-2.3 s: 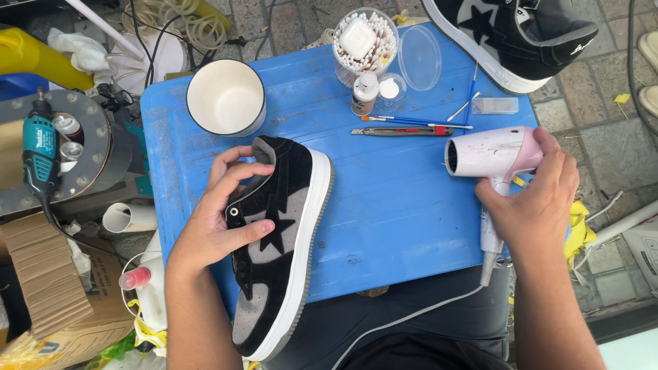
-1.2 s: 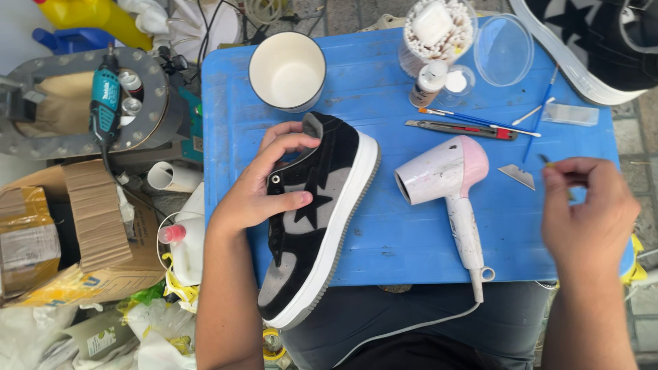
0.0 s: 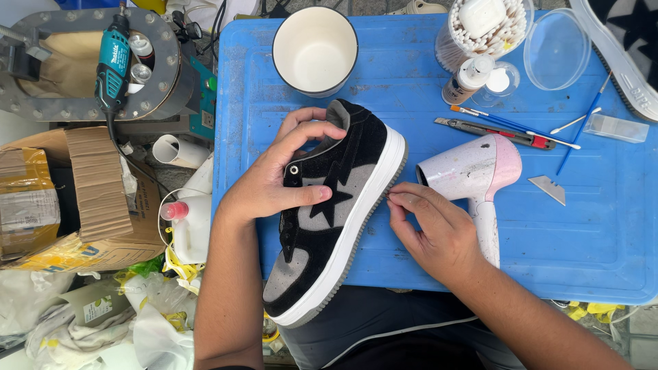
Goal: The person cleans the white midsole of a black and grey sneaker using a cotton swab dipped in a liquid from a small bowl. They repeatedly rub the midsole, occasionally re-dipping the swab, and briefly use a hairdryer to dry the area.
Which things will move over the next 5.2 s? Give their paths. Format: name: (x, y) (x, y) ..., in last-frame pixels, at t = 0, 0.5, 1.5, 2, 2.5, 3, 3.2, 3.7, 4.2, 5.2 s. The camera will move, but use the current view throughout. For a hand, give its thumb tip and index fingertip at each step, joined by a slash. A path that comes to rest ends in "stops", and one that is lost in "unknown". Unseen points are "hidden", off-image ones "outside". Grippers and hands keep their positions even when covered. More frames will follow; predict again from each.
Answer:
right hand: (390, 204)/(396, 196) (390, 204)/(396, 197) (384, 211)/(388, 203) (384, 210)/(389, 204) (389, 207)/(393, 201) (384, 211)/(390, 205) (389, 204)/(395, 199) (380, 217)/(385, 210) (378, 221)/(383, 211) (373, 224)/(377, 220)

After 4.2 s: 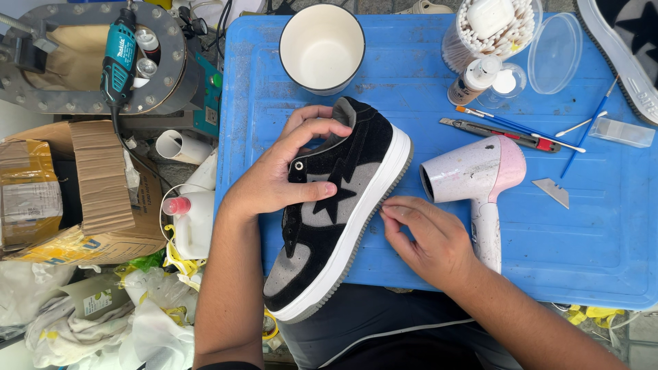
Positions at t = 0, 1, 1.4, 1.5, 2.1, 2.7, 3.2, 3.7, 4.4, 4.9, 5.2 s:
right hand: (384, 218)/(389, 209) (378, 222)/(383, 218) (379, 219)/(384, 213) (380, 218)/(385, 213) (369, 228)/(374, 221) (371, 227)/(376, 220) (368, 229)/(373, 224) (370, 226)/(375, 220) (373, 221)/(378, 214) (370, 226)/(375, 219) (375, 220)/(380, 213)

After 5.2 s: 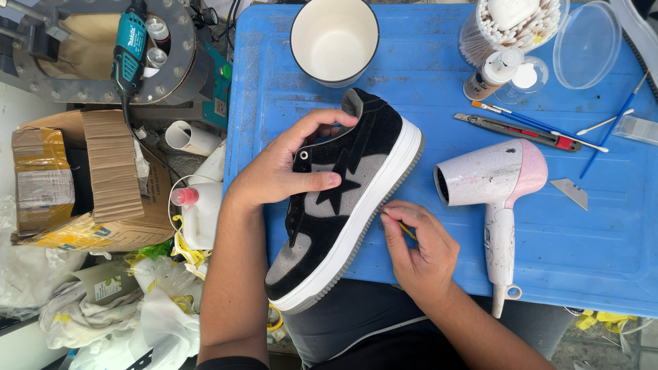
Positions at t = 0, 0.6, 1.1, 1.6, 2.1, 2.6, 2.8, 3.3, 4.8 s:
small thin yellow-handled tool: (405, 229) (394, 238) (398, 234) (395, 237) (392, 241) (391, 241) (394, 240) (393, 240) (391, 245)
right hand: (384, 216)/(390, 209) (374, 229)/(378, 223) (378, 224)/(382, 217) (376, 228)/(380, 220) (373, 232)/(376, 226) (372, 234)/(375, 229) (374, 231)/(378, 224) (374, 231)/(377, 225) (371, 236)/(376, 230)

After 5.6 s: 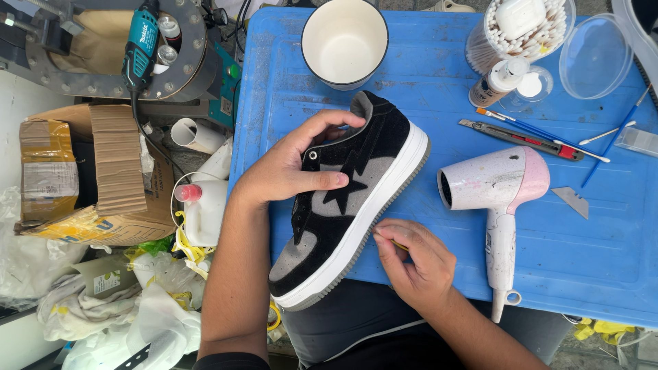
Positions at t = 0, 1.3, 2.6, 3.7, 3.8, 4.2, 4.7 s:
small thin yellow-handled tool: (397, 244) (396, 245) (394, 252) (412, 253) (410, 255) (411, 257) hidden
right hand: (377, 233)/(381, 228) (377, 236)/(380, 229) (374, 241)/(378, 234) (390, 241)/(398, 242) (387, 243)/(394, 244) (391, 247)/(397, 246) (383, 266)/(391, 269)

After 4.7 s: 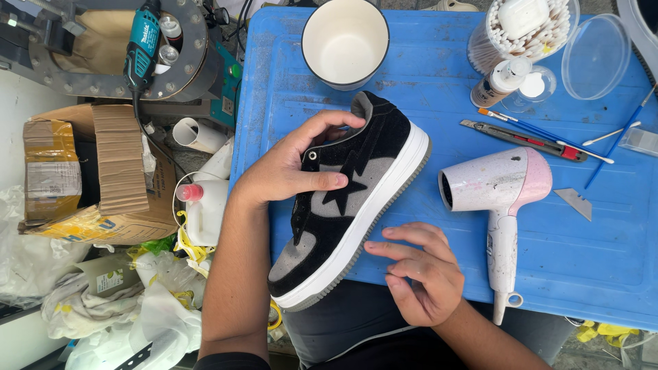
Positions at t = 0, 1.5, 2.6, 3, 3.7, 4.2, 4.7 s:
black and grey sneaker with white midsole: (349, 196) (350, 197) (324, 207) (317, 201) (335, 197) (335, 191) (337, 188)
small thin yellow-handled tool: hidden (400, 249) (416, 263) (397, 272) (388, 259) (381, 259) (398, 249)
left hand: (347, 184)/(360, 123) (348, 186)/(361, 125) (331, 188)/(319, 175) (326, 180)/(298, 168) (336, 168)/(319, 160) (328, 164)/(330, 161) (324, 182)/(341, 143)
right hand: (385, 269)/(392, 271) (378, 236)/(383, 232) (400, 265)/(408, 252) (377, 261)/(374, 245) (373, 252)/(367, 219) (368, 251)/(355, 225) (380, 248)/(392, 231)

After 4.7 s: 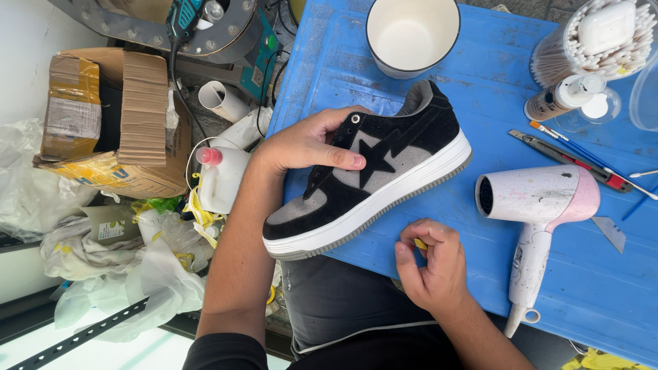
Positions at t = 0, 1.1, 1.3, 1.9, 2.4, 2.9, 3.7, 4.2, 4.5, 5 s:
small thin yellow-handled tool: (421, 245) (424, 231) stops
right hand: (401, 241)/(418, 226) (409, 211)/(418, 206) (409, 212)/(417, 209) (410, 209)/(415, 206) (412, 208)/(415, 206) (405, 212)/(410, 209) stops

